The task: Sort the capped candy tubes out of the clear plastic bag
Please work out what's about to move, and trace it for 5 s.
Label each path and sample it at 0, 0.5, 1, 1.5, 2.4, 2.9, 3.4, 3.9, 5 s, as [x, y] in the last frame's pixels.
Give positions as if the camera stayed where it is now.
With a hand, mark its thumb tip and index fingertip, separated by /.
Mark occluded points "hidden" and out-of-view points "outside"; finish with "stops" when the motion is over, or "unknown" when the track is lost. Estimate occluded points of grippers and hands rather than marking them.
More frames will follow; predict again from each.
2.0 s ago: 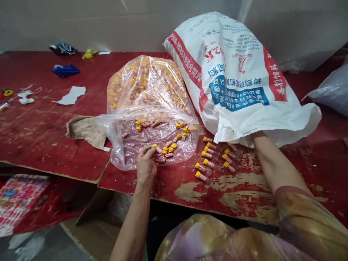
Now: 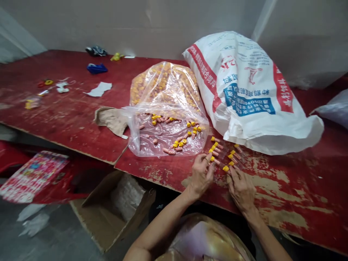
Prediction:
pink candy with yellow cap: hidden hidden hidden [185, 144] [220, 169] [247, 167] [247, 164] stops
pink candy with yellow cap: hidden hidden hidden hidden hidden hidden hidden [186, 138] [223, 181]
left hand: [211, 162]/[215, 154] [196, 128]/[197, 128] unknown
right hand: [229, 176]/[228, 167] [258, 133]/[258, 134] unknown

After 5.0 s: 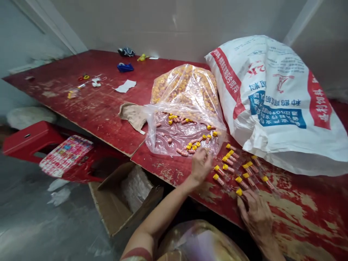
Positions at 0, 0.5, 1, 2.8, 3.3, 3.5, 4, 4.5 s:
pink candy with yellow cap: [242, 194] [249, 190] stops
pink candy with yellow cap: hidden hidden [186, 132] [236, 189] [238, 191] stops
pink candy with yellow cap: hidden hidden hidden hidden [213, 166] [215, 175] [237, 179] [233, 185]
left hand: [212, 152]/[215, 149] [188, 122]/[189, 121] [186, 131]/[183, 130] [175, 120]/[174, 121] [213, 169]/[209, 162] [215, 178]/[213, 173] [234, 181]/[231, 174] [232, 187]/[229, 180]
right hand: [240, 198]/[242, 192] [285, 162]/[282, 161] [290, 145]/[287, 147] [243, 192]/[245, 183] unknown

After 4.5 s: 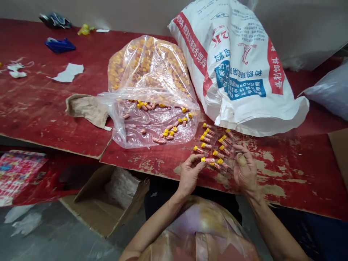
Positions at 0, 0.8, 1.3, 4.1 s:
pink candy with yellow cap: [208, 160] [213, 165] [211, 165] [242, 146]
left hand: [206, 162]/[204, 157] [208, 165]/[211, 158] [202, 159]/[209, 160] [186, 144]/[183, 140]
right hand: [236, 156]/[232, 149] [216, 170]/[214, 163] [212, 171]/[211, 164] [240, 143]/[238, 135]

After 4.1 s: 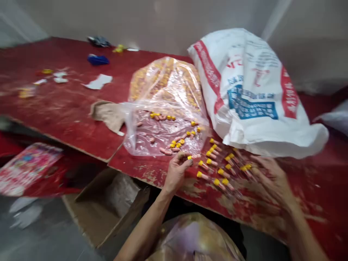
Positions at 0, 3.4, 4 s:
pink candy with yellow cap: [194, 157] [233, 177] [233, 181]
left hand: [195, 160]/[193, 155] [233, 178]/[229, 173] [229, 183]/[234, 183]
right hand: [253, 168]/[251, 157] [238, 186]/[237, 177] [229, 183]/[228, 179]

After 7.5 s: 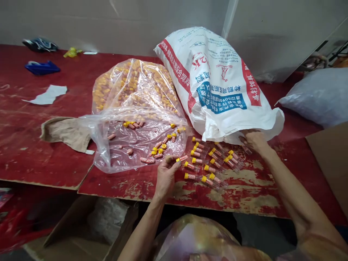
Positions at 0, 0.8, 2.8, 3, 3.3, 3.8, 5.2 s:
pink candy with yellow cap: [182, 159] [207, 171] [240, 152] stops
pink candy with yellow cap: hidden hidden [150, 142] [159, 147] [201, 158] [210, 167] [234, 171]
clear plastic tube: hidden hidden hidden hidden hidden [222, 170] [239, 175]
left hand: [181, 162]/[177, 159] [205, 174]/[202, 170] [150, 142]/[146, 142] [157, 147]/[154, 143] [198, 159]/[196, 154] [207, 170]/[204, 164] [136, 120]/[130, 125]

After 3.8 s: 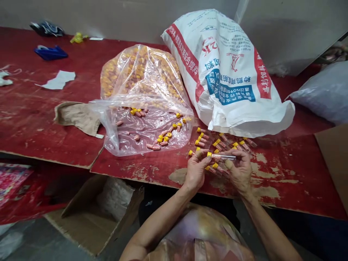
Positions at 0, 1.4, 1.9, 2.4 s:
pink candy with yellow cap: [214, 155] [238, 160] stops
pink candy with yellow cap: hidden hidden [158, 136] [183, 148]
clear plastic tube: [227, 157] [242, 165] stops
left hand: [212, 156]/[208, 152] [143, 108]/[138, 112] [158, 138]/[151, 134] [182, 149]/[179, 144]
right hand: [226, 159]/[234, 154] [258, 139]/[255, 136] unknown

